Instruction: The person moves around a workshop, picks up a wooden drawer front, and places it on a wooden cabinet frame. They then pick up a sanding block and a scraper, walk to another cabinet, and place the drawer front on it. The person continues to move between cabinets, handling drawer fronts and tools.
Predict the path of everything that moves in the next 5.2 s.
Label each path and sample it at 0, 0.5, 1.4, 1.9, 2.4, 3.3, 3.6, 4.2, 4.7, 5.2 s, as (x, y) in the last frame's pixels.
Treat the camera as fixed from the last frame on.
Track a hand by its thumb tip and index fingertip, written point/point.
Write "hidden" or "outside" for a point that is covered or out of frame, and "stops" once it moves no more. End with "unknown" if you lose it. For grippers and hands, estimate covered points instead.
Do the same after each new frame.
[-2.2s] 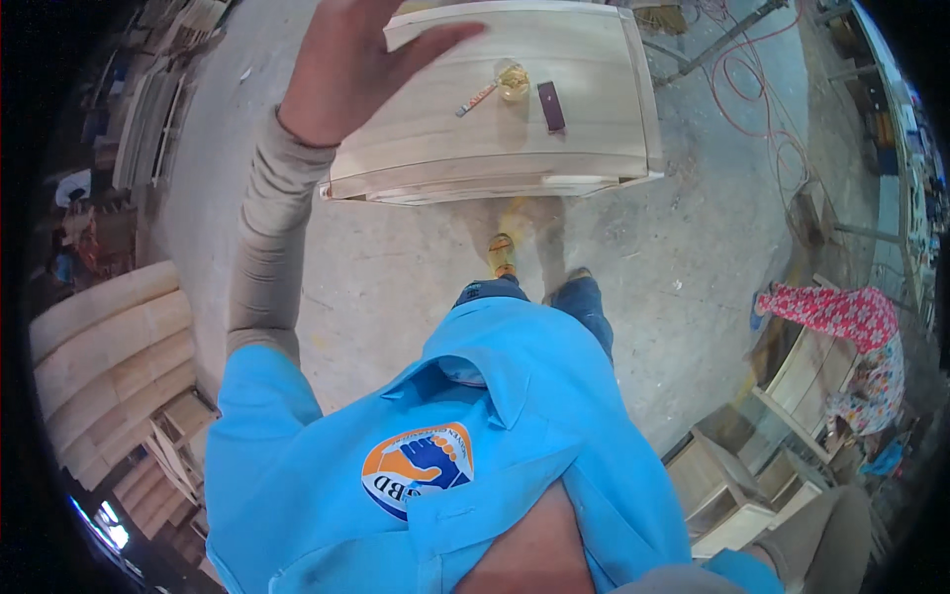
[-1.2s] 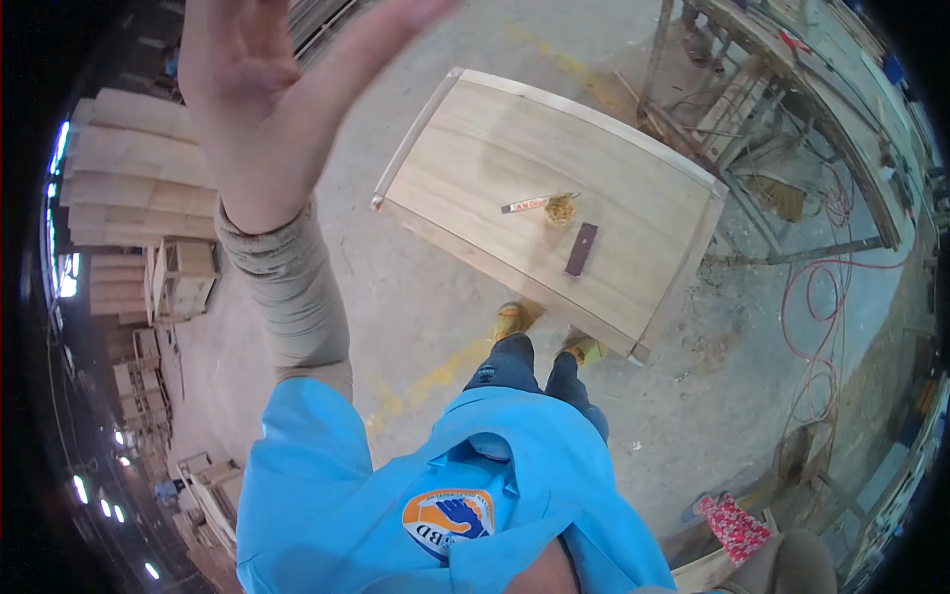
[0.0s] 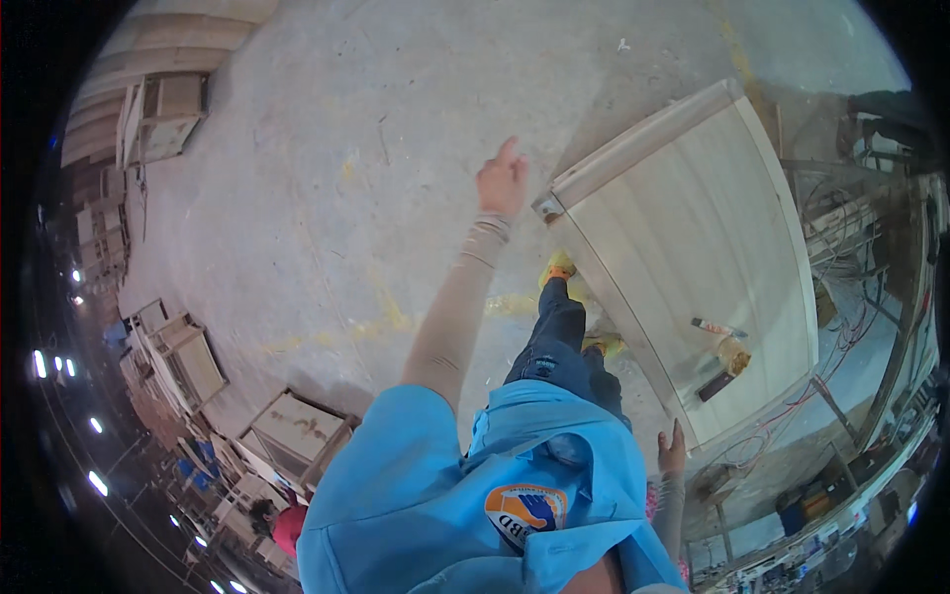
left hand: (523, 163)/(514, 141) (647, 221)/(659, 195) (641, 221)/(653, 194) (624, 229)/(650, 202) (506, 29)/(529, 22) outside outside/(651, 7) outside/(678, 1) stops
right hand: (661, 436)/(679, 419) (669, 351)/(685, 313) (657, 319)/(679, 279) (737, 194)/(767, 197) (742, 169)/(768, 181) (740, 166)/(752, 170) (742, 163)/(757, 178) (743, 162)/(761, 186) unknown

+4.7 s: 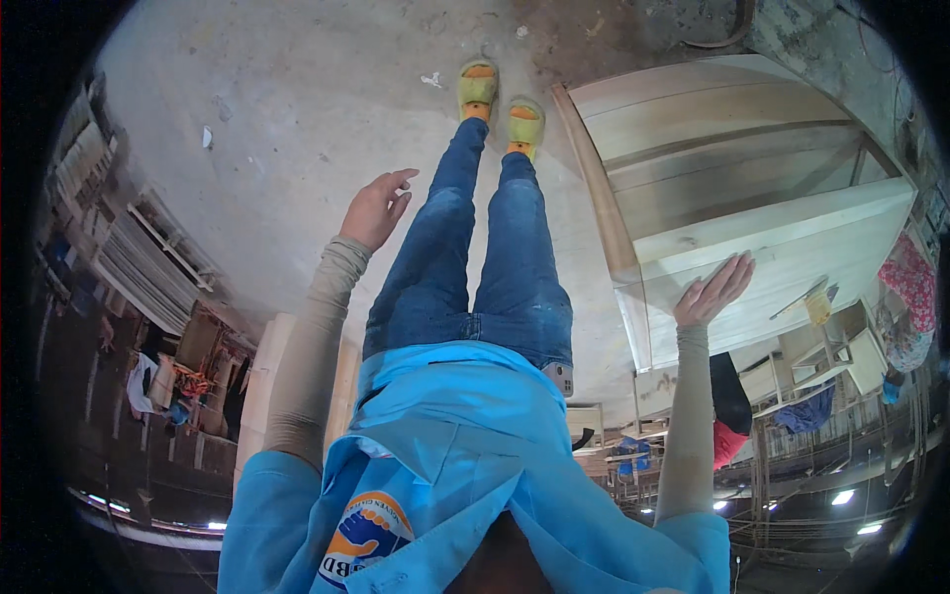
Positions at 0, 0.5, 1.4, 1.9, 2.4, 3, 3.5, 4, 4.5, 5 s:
narrow metal scraper knife: (791, 303) (791, 303) (791, 303) (791, 303) (791, 303) (791, 303) (791, 303) (776, 244) (812, 270) (820, 299)
left hand: (406, 197)/(415, 173) (417, 200)/(427, 179) (428, 199)/(441, 178) (433, 189)/(447, 169) (436, 196)/(449, 177) (610, 306)/(617, 294) (799, 259)/(813, 247) (785, 228)/(797, 216) (796, 243)/(804, 234) (796, 274)/(821, 264)

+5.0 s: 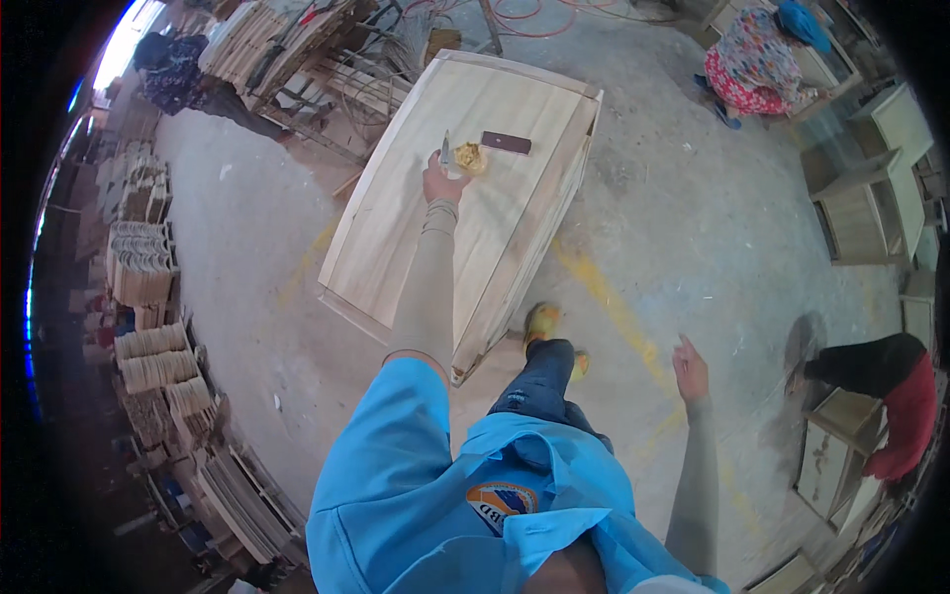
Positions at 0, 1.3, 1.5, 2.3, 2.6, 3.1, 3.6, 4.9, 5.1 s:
narrow metal scraper knife: (445, 154) (532, 135) (624, 221) (801, 520) (786, 571) outside outside outside outside
clear cup of yellow wood putty: (469, 159) (534, 134) (653, 172) (794, 524) (778, 571) outside outside outside outside
flat dark maroon sanding block: (506, 143) (632, 202) (713, 267) (769, 518) (761, 570) outside outside outside outside
left hand: (468, 177)/(436, 154) (540, 156)/(520, 135) (642, 197)/(639, 162) (779, 515)/(793, 517) (770, 567)/(779, 571) outside outside outside outside
right hand: (676, 357)/(682, 335) (630, 212)/(635, 200) (706, 271)/(711, 257) (775, 523)/(772, 508) (762, 574)/(763, 566) outside outside outside outside

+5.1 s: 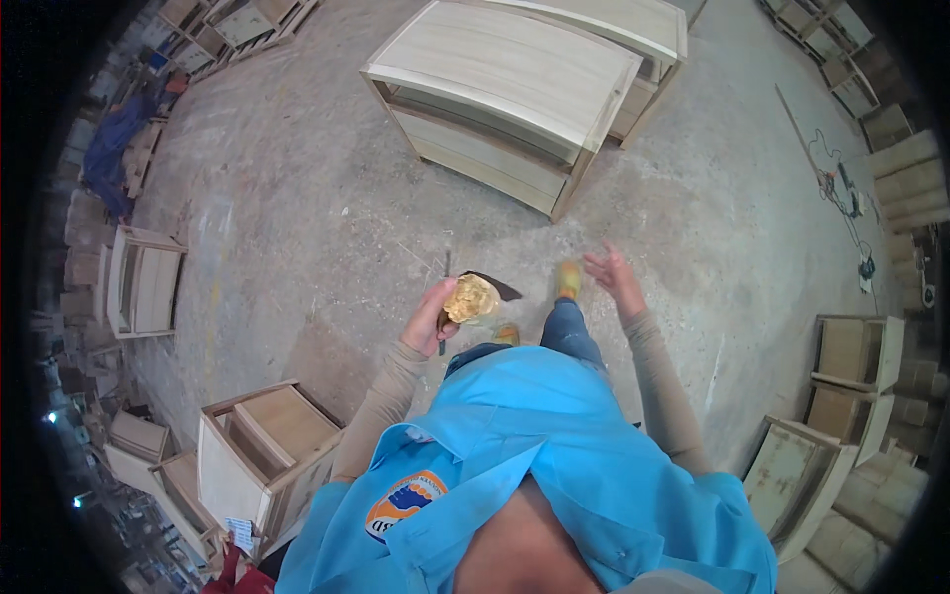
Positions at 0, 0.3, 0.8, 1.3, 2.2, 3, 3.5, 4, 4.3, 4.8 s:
narrow metal scraper knife: (445, 288) (438, 231) (446, 207) (449, 220) (433, 256) (446, 279) (366, 321) (340, 339) (390, 355) (393, 400)
clear cup of yellow wood putty: (471, 298) (463, 237) (472, 212) (476, 221) (462, 258) (479, 290) (388, 321) (360, 337) (412, 350) (413, 394)
flat dark maroon sanding block: (496, 287) (483, 218) (487, 193) (485, 200) (470, 236) (491, 266) (398, 298) (368, 316) (417, 328) (413, 374)
pale wooden cabinet with curved top: (497, 95) (497, 95) (497, 95) (501, 101) (499, 101) (499, 100) (517, 120) (526, 140) (530, 147) (520, 137)
left hand: (450, 280)/(465, 290) (436, 225)/(458, 231) (442, 202)/(466, 208) (445, 214)/(466, 218) (433, 253)/(453, 255) (447, 285)/(469, 288) (363, 321)/(383, 320) (339, 336)/(357, 337) (387, 349)/(405, 349) (393, 394)/(410, 389)
right hand: (616, 253)/(603, 242) (636, 174)/(629, 180) (604, 141)/(606, 157) (599, 136)/(591, 147) (600, 144)/(602, 168) (598, 134)/(595, 155) (602, 172)/(591, 182) (578, 194)/(563, 204) (568, 189)/(556, 199) (571, 183)/(560, 191)

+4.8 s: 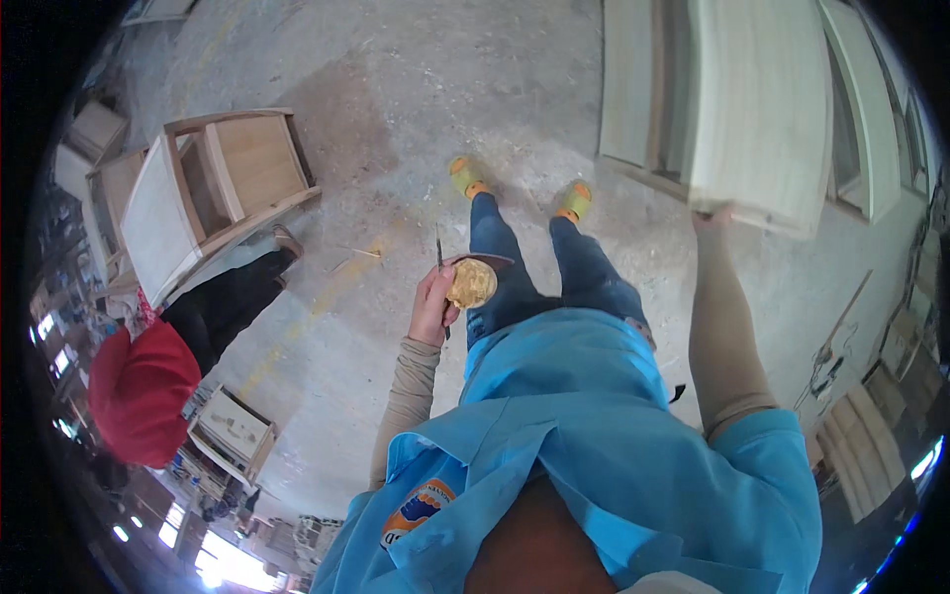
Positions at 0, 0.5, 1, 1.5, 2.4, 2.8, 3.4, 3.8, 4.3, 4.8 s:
narrow metal scraper knife: (441, 272) hidden hidden hidden (321, 348) hidden hidden hidden (219, 254) (214, 261)
clear cup of yellow wood putty: (471, 282) (356, 234) (368, 228) (433, 260) (346, 352) (277, 291) (283, 282) (278, 288) (231, 275) (223, 277)
pale wooden cabinet with curved top: (727, 107) (717, 82) (669, 75) (680, 72) (674, 77) (632, 95) (588, 111) (588, 114) (555, 105) (547, 107)
left hand: (448, 269)/(466, 269) (336, 228)/(355, 224) (347, 219)/(367, 217) (411, 251)/(426, 243) (324, 336)/(341, 327) (261, 288)/(279, 282) (265, 275)/(281, 264) (262, 281)/(277, 271) (220, 269)/(232, 259) (213, 271)/(224, 263)
right hand: (736, 205)/(719, 193) (705, 179)/(685, 170) (612, 124)/(584, 125) (637, 167)/(604, 176) (666, 166)/(660, 155) (625, 189)/(609, 177) (565, 225)/(554, 208) (568, 223)/(558, 204) (550, 220)/(546, 206) (540, 228)/(543, 213)

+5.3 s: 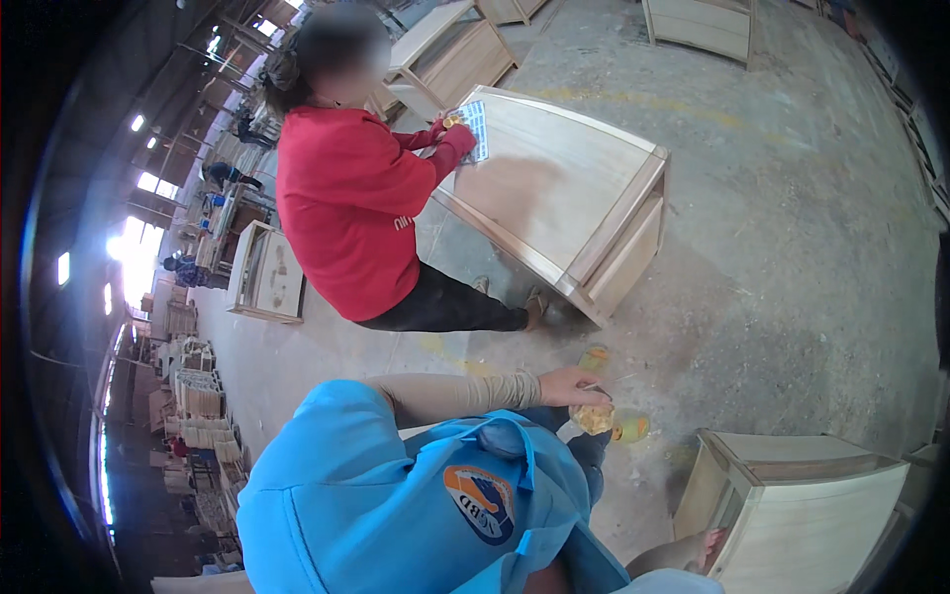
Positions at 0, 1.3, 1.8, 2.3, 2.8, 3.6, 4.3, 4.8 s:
narrow metal scraper knife: hidden (577, 373) (624, 361) (657, 409) (619, 387) (607, 557) outside outside
clear cup of yellow wood putty: (592, 416) (559, 403) (603, 387) (628, 426) (586, 398) (570, 557) outside outside
flat dark maroon sanding block: hidden (582, 399) (626, 390) (644, 441) (605, 414) (586, 555) outside outside
pale wooden cabinet with curved top: (794, 508) (768, 520) (747, 526) (735, 516) (729, 503) (736, 490) stops
left hand: (603, 404)/(602, 397) (570, 389)/(574, 390) (617, 374)/(618, 374) (650, 415)/(643, 416) (610, 395)/(610, 394) (592, 570)/(598, 544) outside outside
right hand: (728, 552)/(731, 541) (686, 536)/(699, 523) (641, 526)/(660, 514) (622, 564)/(641, 554) (627, 551)/(648, 544) (505, 569)/(511, 563) (498, 570)/(504, 560) (478, 585)/(482, 575)

